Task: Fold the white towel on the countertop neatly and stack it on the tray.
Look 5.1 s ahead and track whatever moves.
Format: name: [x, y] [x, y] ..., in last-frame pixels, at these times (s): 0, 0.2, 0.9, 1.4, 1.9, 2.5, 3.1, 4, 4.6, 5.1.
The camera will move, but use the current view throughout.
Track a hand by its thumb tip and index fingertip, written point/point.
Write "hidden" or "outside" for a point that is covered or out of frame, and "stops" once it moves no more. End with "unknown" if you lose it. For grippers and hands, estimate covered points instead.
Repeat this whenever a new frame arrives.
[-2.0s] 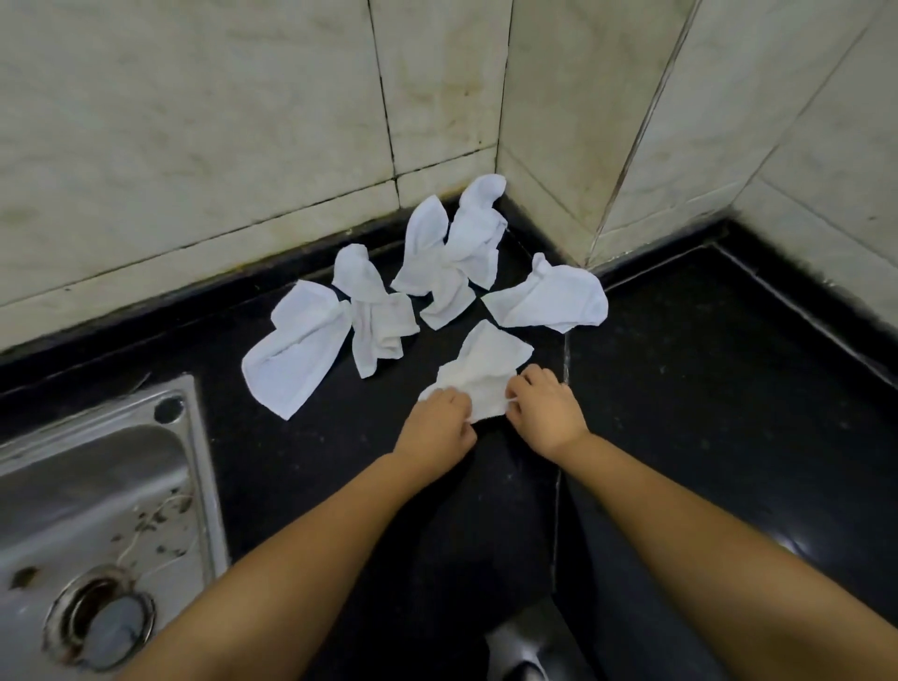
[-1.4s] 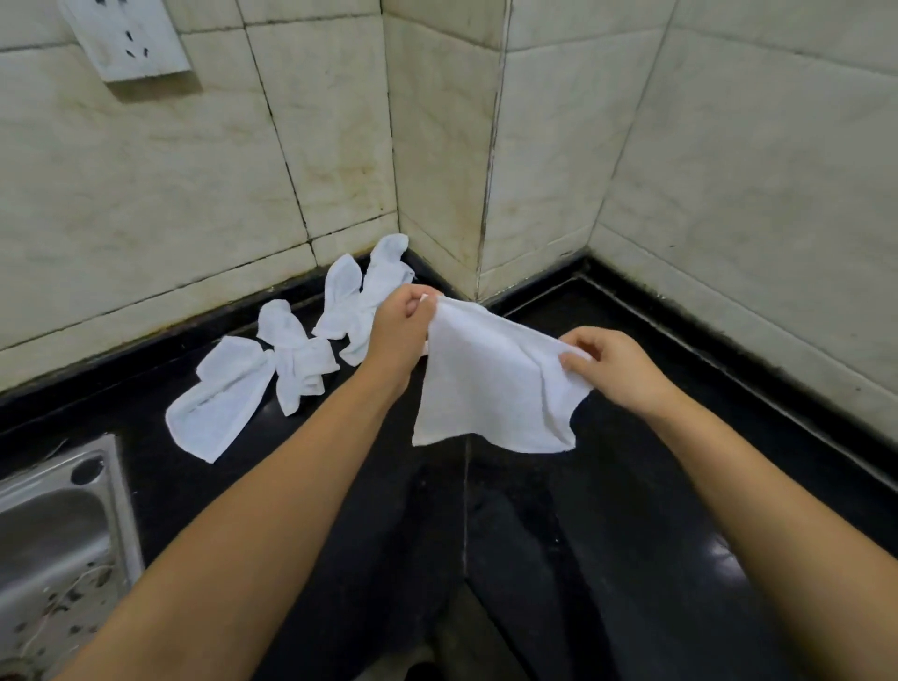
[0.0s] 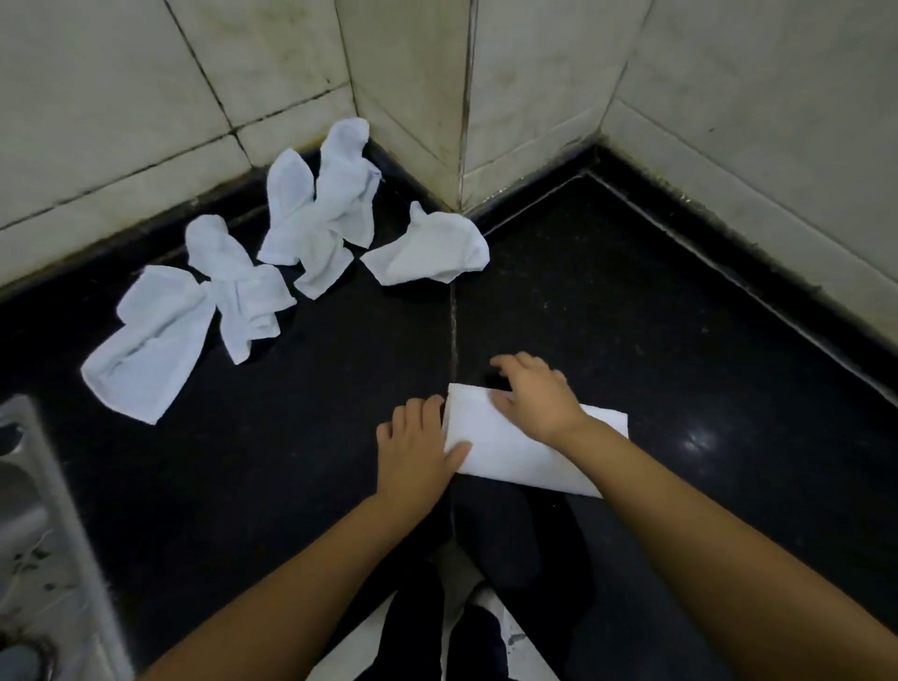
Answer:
white towel: [522, 449] [519, 449] [577, 388] [553, 460] [541, 449] [703, 543] hidden hidden hidden hidden
left hand: [467, 433]/[436, 389] [456, 441]/[431, 409] [541, 419]/[540, 423] [517, 432]/[516, 436] [519, 432]/[488, 419] [680, 518]/[686, 485] unknown
right hand: [494, 386]/[493, 353] [457, 397]/[457, 384] [628, 415]/[631, 412] [592, 439]/[602, 453] [576, 438]/[595, 437] [739, 559]/[736, 540] unknown

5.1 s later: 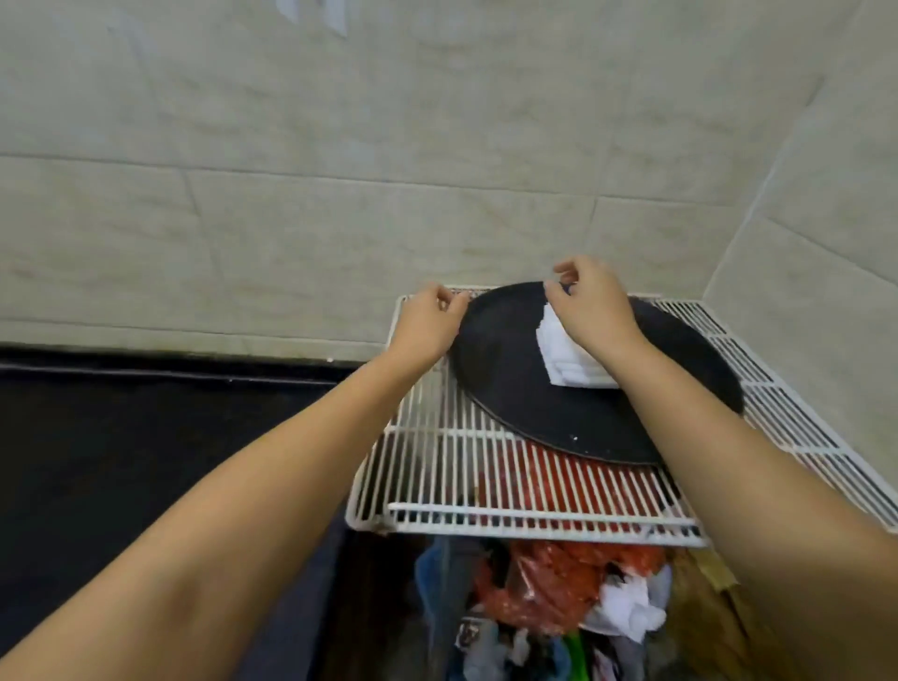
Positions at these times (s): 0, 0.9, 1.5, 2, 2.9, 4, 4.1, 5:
left hand: [463, 291]/[457, 310] outside outside outside outside outside outside outside
right hand: [549, 280]/[552, 271] outside outside outside outside outside outside outside

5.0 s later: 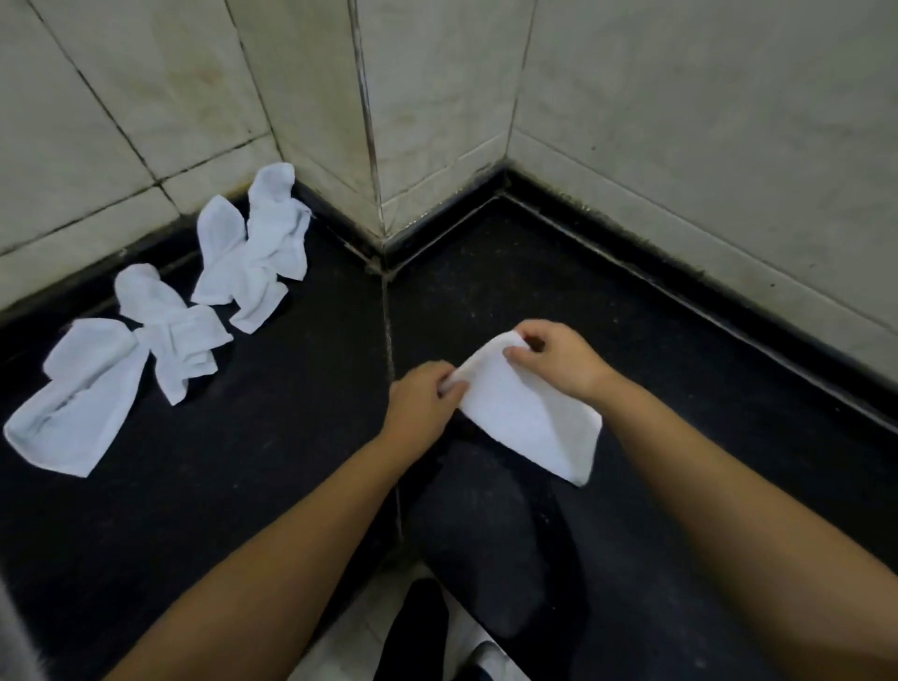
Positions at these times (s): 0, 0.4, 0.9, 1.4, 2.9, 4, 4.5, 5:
white towel: [530, 410] [561, 368] [558, 471] [537, 449] hidden hidden hidden hidden
left hand: [463, 379]/[459, 384] [516, 388]/[520, 380] [515, 455]/[507, 463] [503, 421]/[480, 410] unknown
right hand: [505, 349]/[510, 355] [595, 371]/[592, 373] [587, 466]/[612, 489] [570, 432]/[588, 430] unknown

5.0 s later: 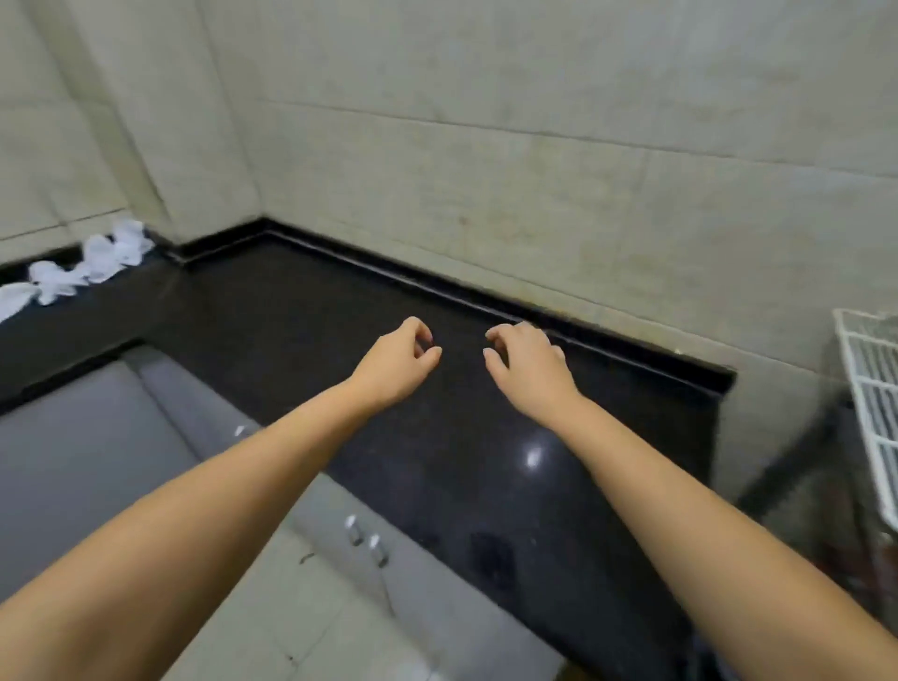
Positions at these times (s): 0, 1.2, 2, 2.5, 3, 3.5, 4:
white towel: [13, 299] [13, 299] outside outside [14, 302] [9, 273] [58, 321]
left hand: [439, 347]/[431, 344] [17, 335]/[16, 338] outside outside outside outside [3, 325]/[3, 324]
right hand: [488, 346]/[489, 332] [74, 321]/[79, 317] [21, 302]/[16, 300] [23, 252]/[21, 254] [66, 283]/[64, 284] [64, 257]/[55, 256] [108, 302]/[106, 305]

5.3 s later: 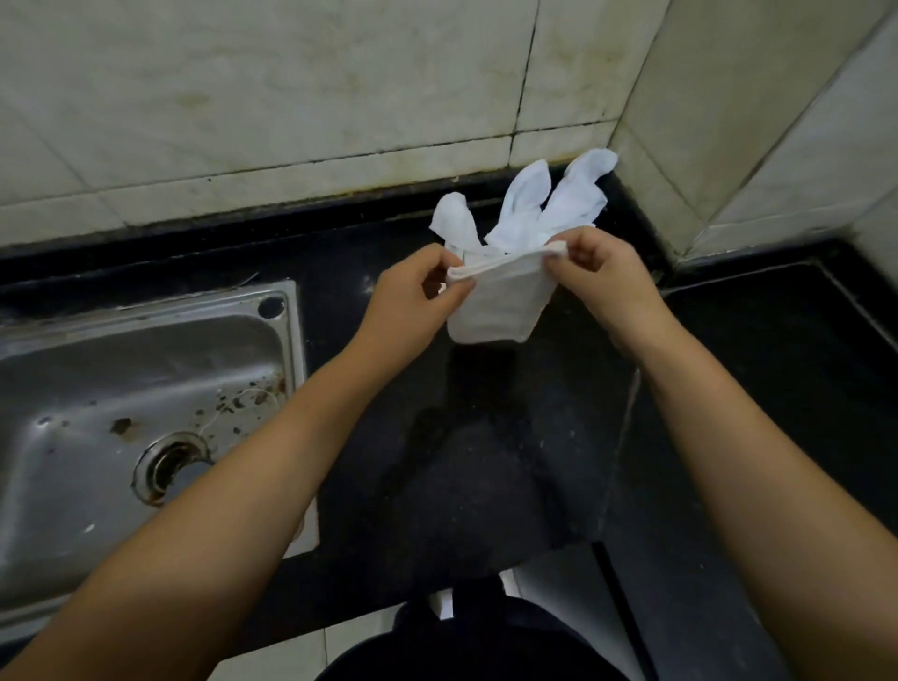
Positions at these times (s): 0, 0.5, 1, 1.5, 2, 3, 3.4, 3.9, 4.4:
white towel: [501, 293] [488, 439] [488, 420] [495, 411] [697, 669] hidden hidden hidden hidden
left hand: [468, 281]/[463, 285] [454, 460]/[457, 465] [447, 381]/[435, 382] [467, 392]/[459, 394] [666, 605]/[682, 582] unknown
right hand: [542, 256]/[537, 250] [527, 470]/[524, 472] [520, 387]/[527, 372] [522, 400]/[528, 402] outside unknown

